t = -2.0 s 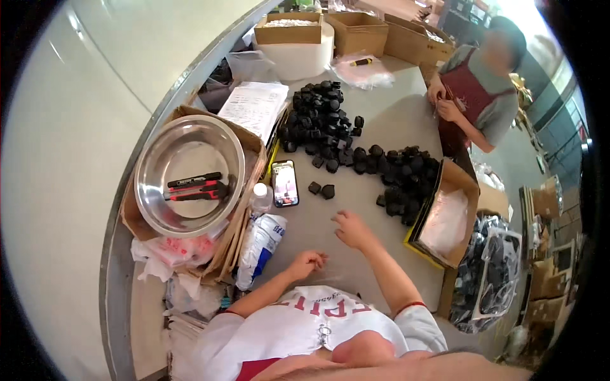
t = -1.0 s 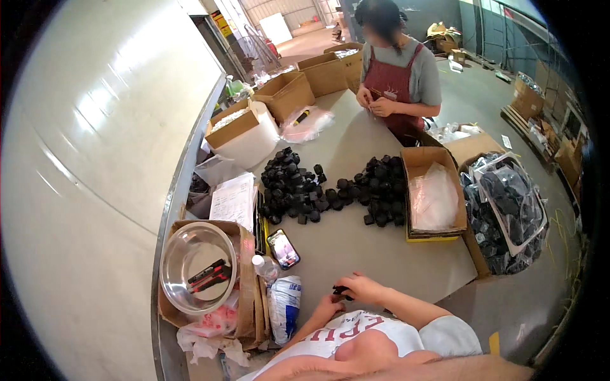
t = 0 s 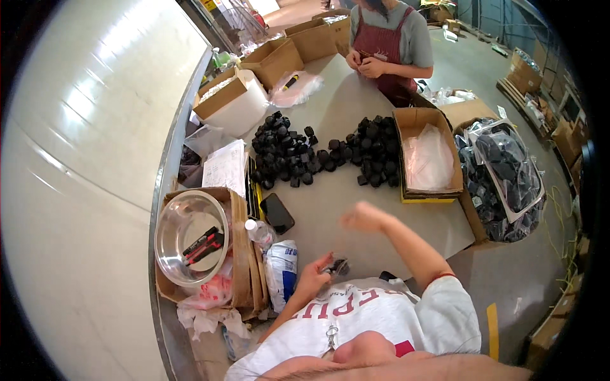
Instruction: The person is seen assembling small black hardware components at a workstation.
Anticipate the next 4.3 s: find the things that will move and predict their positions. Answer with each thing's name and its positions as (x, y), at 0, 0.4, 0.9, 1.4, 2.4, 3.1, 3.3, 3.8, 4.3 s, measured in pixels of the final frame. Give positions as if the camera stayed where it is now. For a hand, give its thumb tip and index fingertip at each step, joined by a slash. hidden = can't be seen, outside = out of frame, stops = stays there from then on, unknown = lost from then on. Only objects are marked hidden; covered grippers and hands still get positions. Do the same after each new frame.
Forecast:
black caster wheel: (340, 267) (334, 251) (342, 258) hidden hidden hidden hidden hidden hidden
black caster wheel: (371, 180) (361, 208) (352, 240) (337, 260) hidden hidden hidden hidden hidden
small clear zip bag: (336, 269) (331, 258) (341, 263) (338, 268) (332, 278) (335, 275) (336, 274) (345, 277) (338, 275)
left hand: (328, 277)/(331, 254) (326, 270)/(323, 247) (337, 273)/(339, 247) (337, 275)/(339, 248) (329, 283)/(329, 267) (322, 295)/(324, 288) (323, 287)/(324, 282) (342, 280)/(344, 274) (341, 276)/(338, 273)
right hand: (345, 224)/(342, 222) (365, 223)/(364, 214) (358, 249)/(359, 228) (352, 263)/(342, 255) (349, 283)/(342, 278) (348, 275)/(350, 270) (351, 274)/(355, 269) (349, 278)/(347, 274) (345, 274)/(347, 268)

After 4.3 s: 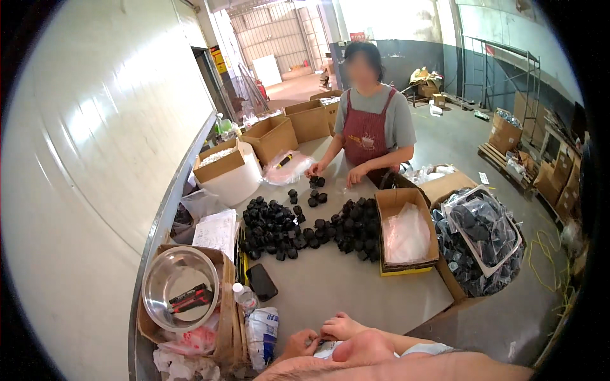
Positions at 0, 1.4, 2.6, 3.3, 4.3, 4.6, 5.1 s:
small clear zip bag: (316, 340) (313, 325) (464, 205) hidden hidden hidden hidden
small clear zip bag: hidden hidden hidden (404, 226) (310, 329) (319, 334) (323, 329)
left hand: (319, 340)/(317, 338) (295, 325)/(289, 326) (310, 322)/(304, 313) (302, 324)/(293, 313) (315, 329)/(321, 329) (316, 329)/(317, 332) (325, 329)/(322, 332)
right hand: (324, 339)/(325, 334) (350, 327)/(344, 316) (475, 201)/(477, 192) (403, 236)/(402, 234) (324, 335)/(318, 327) (323, 338)/(317, 327) (327, 330)/(326, 324)

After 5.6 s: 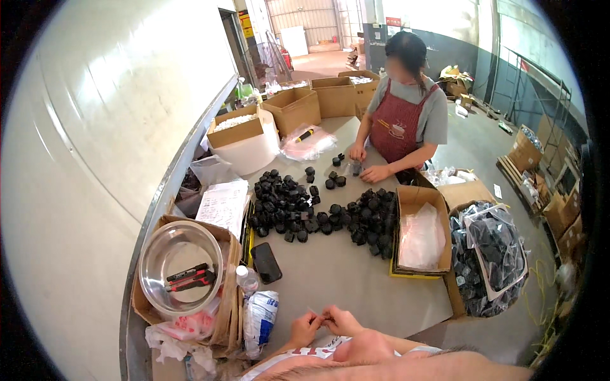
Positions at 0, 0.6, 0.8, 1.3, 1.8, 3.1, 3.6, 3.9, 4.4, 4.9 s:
small clear zip bag: (321, 318) (324, 315) (324, 315) (316, 314) (312, 331) (326, 314) (328, 323) (332, 319) (326, 320) (324, 322)
black caster wheel: hidden hidden hidden hidden hidden (336, 308) (327, 321) (324, 322) (317, 323) (317, 324)
black caster wheel: hidden hidden hidden hidden hidden (331, 319) (331, 319) (331, 319) (336, 310) (308, 323)
left hand: (322, 317)/(318, 320) (329, 315)/(323, 317) (324, 317)/(323, 322) (302, 317)/(302, 315) (302, 333)/(311, 335) (322, 322)/(327, 307) (331, 329)/(332, 307) (327, 328)/(330, 311) (319, 326)/(321, 313) (323, 329)/(325, 314)
right hand: (324, 321)/(325, 312) (329, 319)/(328, 312) (328, 316)/(327, 313) (331, 308)/(330, 307) (361, 239)/(369, 225) (343, 313)/(342, 298) (338, 325)/(330, 319) (348, 316)/(339, 309) (348, 313)/(348, 303) (332, 322)/(333, 309)

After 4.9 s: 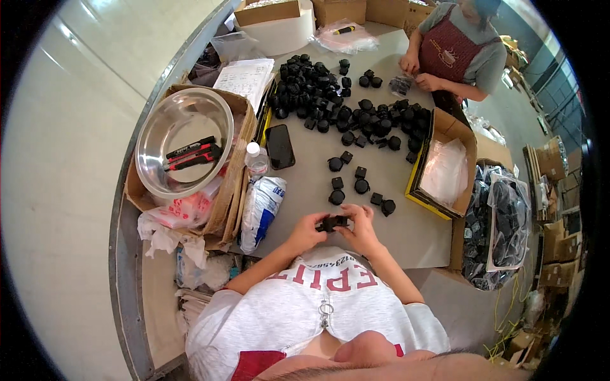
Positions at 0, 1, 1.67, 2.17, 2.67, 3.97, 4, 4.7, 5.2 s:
small clear zip bag: (330, 226) (332, 232) (322, 228) (327, 234) (433, 216) hidden hidden hidden hidden
small clear zip bag: hidden hidden hidden hidden hidden (438, 171) (433, 171) (341, 211) (322, 216)
left hand: (327, 234)/(332, 218) (324, 242)/(326, 234) (317, 225)/(317, 214) (316, 229)/(314, 230) (314, 212)/(305, 211) (323, 226)/(321, 224) (325, 226)/(323, 224) (321, 225)/(323, 225) (328, 222)/(333, 225)
right hand: (338, 228)/(342, 213) (339, 240)/(344, 234) (329, 230)/(332, 225) (337, 235)/(338, 231) (451, 222)/(453, 222) (430, 178)/(434, 172) (423, 180)/(426, 173) (356, 208)/(357, 204) (328, 236)/(329, 224)

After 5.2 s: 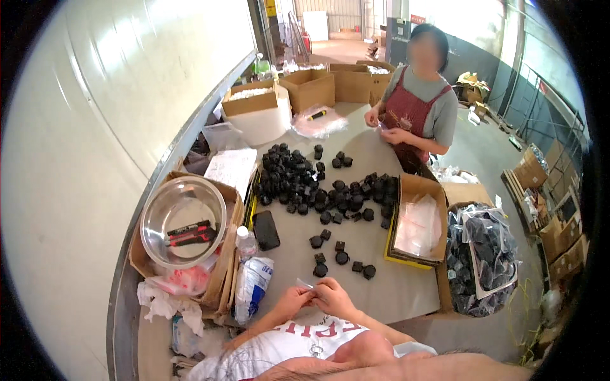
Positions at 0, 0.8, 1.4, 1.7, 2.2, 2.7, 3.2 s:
black caster wheel: (365, 271) (365, 271) (359, 264) (342, 278) (317, 294) (315, 298) (323, 296)
small clear zip bag: (308, 287) (314, 295) (308, 296) (319, 298) (314, 296) (313, 300) (321, 306)
left hand: (314, 292)/(319, 294) (315, 301)/(313, 303) (291, 297)/(298, 296) (302, 298)/(312, 293) (314, 304)/(320, 296) (315, 305)/(322, 288) (315, 305)/(324, 286)
right hand: (315, 303)/(314, 292) (321, 294)/(317, 292) (348, 277)/(346, 262) (342, 286)/(343, 270) (321, 295)/(320, 282) (322, 300)/(316, 292) (332, 301)/(325, 289)

